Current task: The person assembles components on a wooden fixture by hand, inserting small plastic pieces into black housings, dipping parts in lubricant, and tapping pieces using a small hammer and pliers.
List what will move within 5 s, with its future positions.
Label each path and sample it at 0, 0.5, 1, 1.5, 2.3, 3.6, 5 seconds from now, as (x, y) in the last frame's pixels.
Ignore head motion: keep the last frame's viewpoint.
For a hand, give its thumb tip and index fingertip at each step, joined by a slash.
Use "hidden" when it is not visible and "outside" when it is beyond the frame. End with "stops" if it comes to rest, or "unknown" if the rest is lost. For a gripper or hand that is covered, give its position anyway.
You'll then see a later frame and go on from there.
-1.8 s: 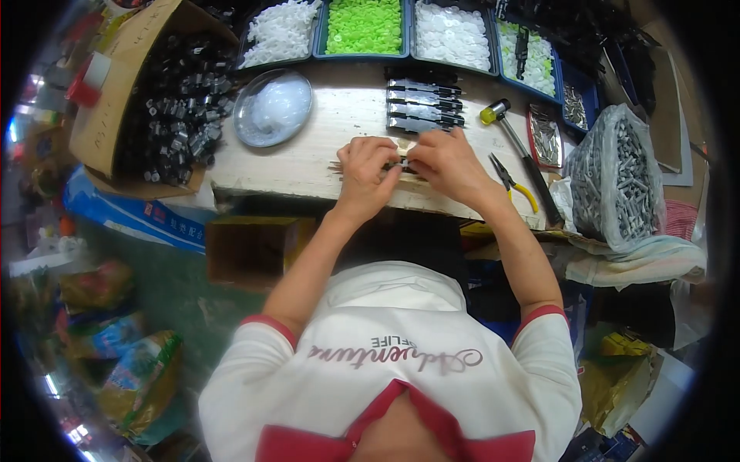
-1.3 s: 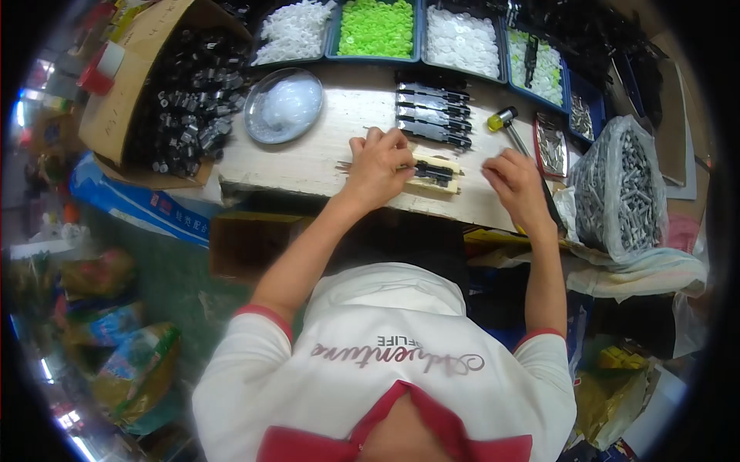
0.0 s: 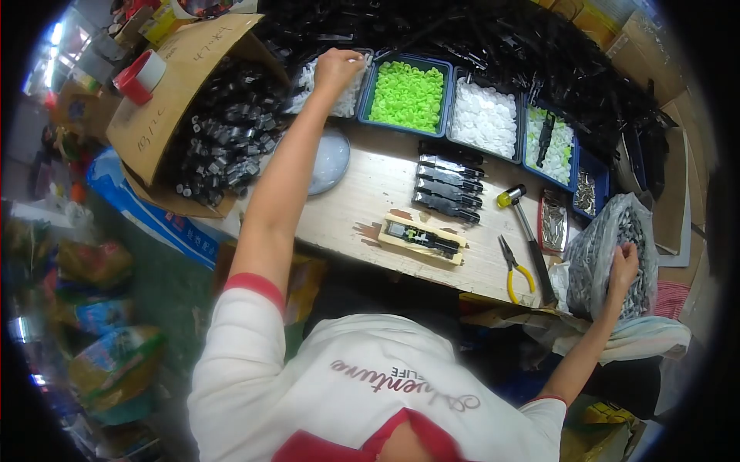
small grey cylinder: hidden hidden (546, 216) (508, 226) (428, 232) (440, 249) (438, 245)
small white plastic piece: (362, 60) (324, 91) (299, 179) (306, 176) (348, 198) (428, 247) hidden
left hand: (362, 67)/(358, 57) (318, 90)/(322, 91) (290, 183)/(293, 174) (300, 180)/(303, 176) (343, 201)/(344, 196) (420, 251)/(427, 246) (422, 243)/(422, 231)
right hand: (617, 248)/(620, 247) (630, 243)/(637, 238) (553, 223)/(555, 210) (512, 230)/(513, 220) (435, 238)/(434, 227) (449, 252)/(446, 244) (453, 244)/(452, 244)

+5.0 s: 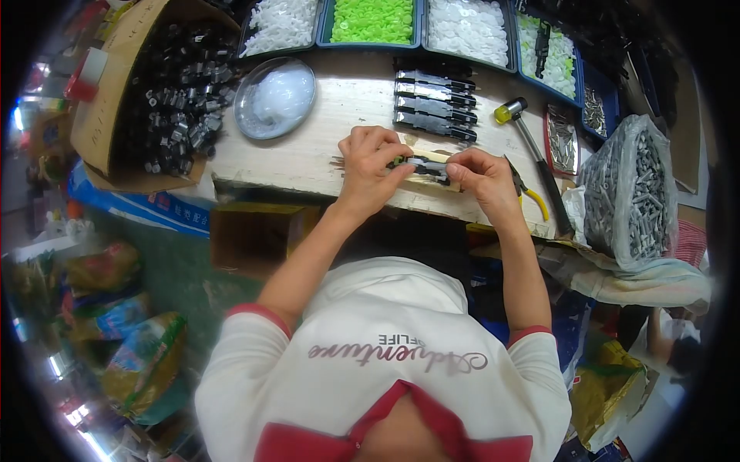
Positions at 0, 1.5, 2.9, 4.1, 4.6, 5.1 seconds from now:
small hammer with yellow head: (540, 159) (540, 159) (540, 159) (494, 212) (501, 212) (495, 213)
black plastic housing cover: (542, 47) (542, 47) (392, 155) (415, 156) stops
left hand: (411, 170)/(408, 155) (410, 170)/(413, 165) (374, 171)/(370, 136) (368, 170)/(416, 165) (372, 170)/(414, 164) (376, 165)/(404, 133)
right hand: (447, 167)/(447, 167) (445, 168)/(452, 168) (402, 169)/(398, 146) (477, 194)/(480, 183) (474, 200)/(484, 198) (466, 186)/(470, 183)

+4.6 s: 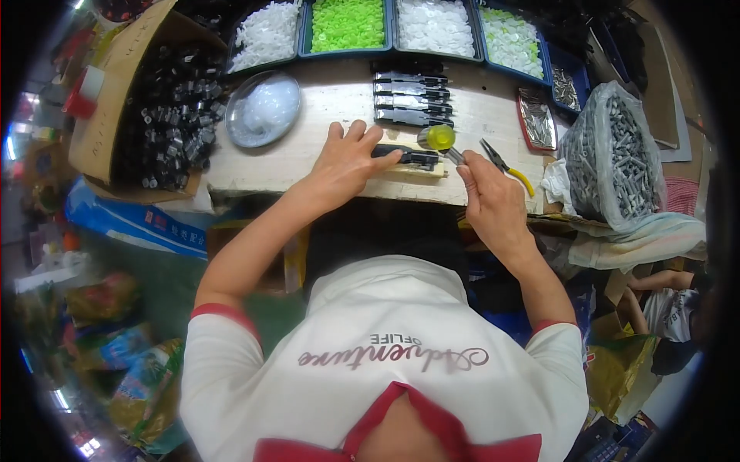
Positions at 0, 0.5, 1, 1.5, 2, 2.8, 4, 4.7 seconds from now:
small hammer with yellow head: (483, 184) (477, 183) (461, 159) (426, 177) (442, 169) (516, 145) (520, 155) (520, 155)
black plastic housing: (406, 161) (406, 161) (406, 161) (406, 161) (406, 161) (416, 70) stops
black plastic housing cover: (405, 155) (405, 155) (405, 155) (405, 155) (405, 155) (415, 68) stops
left hand: (359, 163)/(398, 154) (362, 159)/(385, 125) (371, 172)/(379, 145) (405, 210)/(414, 189) (396, 208)/(408, 190) (404, 78)/(414, 67) (332, 147)/(333, 140) (340, 152)/(342, 146)
right hand: (456, 176)/(466, 174) (446, 161)/(450, 160) (424, 140)/(428, 137) (389, 163)/(387, 150) (406, 161)/(398, 144) (495, 145)/(496, 128) (492, 162)/(492, 150) (485, 163)/(485, 155)

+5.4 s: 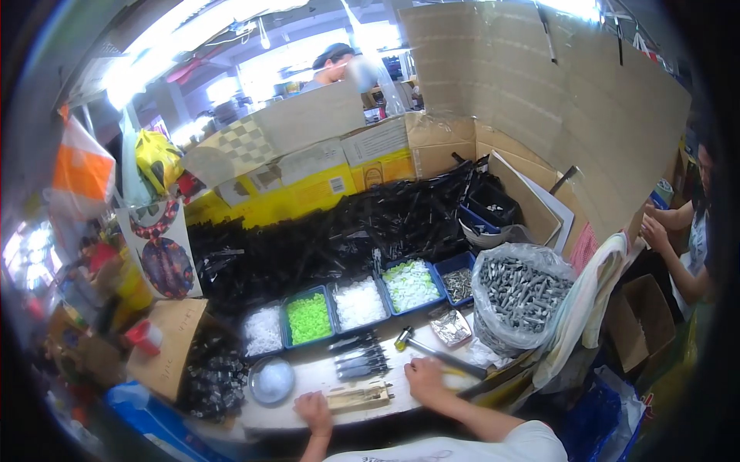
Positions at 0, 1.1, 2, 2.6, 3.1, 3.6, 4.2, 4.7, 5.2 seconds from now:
right hand: (414, 377)/(409, 370) (415, 378)/(408, 369) (416, 378)/(408, 369) (415, 378)/(408, 369) (414, 376)/(409, 370) (415, 379)/(407, 370) (440, 332)/(438, 319) (503, 292)/(505, 294) (508, 291)/(513, 294)

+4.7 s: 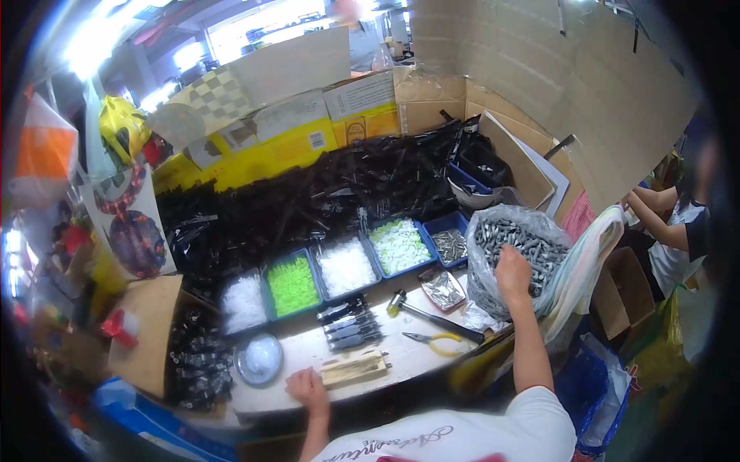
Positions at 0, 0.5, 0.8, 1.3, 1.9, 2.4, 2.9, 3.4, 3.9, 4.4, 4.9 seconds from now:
left hand: (314, 375)/(314, 371) (314, 375)/(313, 371) (314, 375)/(314, 372) (314, 376)/(313, 371) (314, 376)/(313, 372) (314, 376)/(313, 372) (314, 375)/(314, 372) (313, 375)/(313, 372) (310, 375)/(309, 371) (400, 358)/(395, 347) (386, 347)/(376, 334)
right hand: (501, 254)/(502, 256) (504, 254)/(509, 257) (503, 257)/(507, 260) (432, 337)/(434, 339) (425, 348)/(429, 350) (425, 346)/(428, 348) (426, 346)/(429, 350) (427, 346)/(430, 350) (426, 345)/(429, 349) (364, 350)/(365, 345) (331, 367)/(332, 361)

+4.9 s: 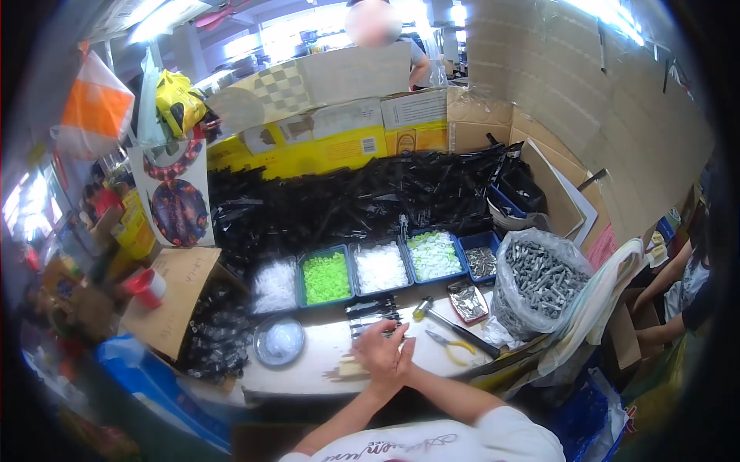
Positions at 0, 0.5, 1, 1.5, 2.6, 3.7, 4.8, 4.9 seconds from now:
left hand: (413, 341)/(406, 327) (396, 341)/(395, 327) (378, 332)/(383, 324) (360, 334)/(364, 327) (316, 364)/(317, 359) (324, 361)/(314, 350) (410, 265)/(332, 274) (339, 316)/(363, 326)
right hand: (353, 358)/(354, 353) (338, 371)/(339, 367) (342, 374)/(339, 364) (361, 373)/(357, 371) (380, 375)/(378, 370) (395, 222)/(221, 254) (472, 226)/(375, 260) (465, 241)/(362, 278)

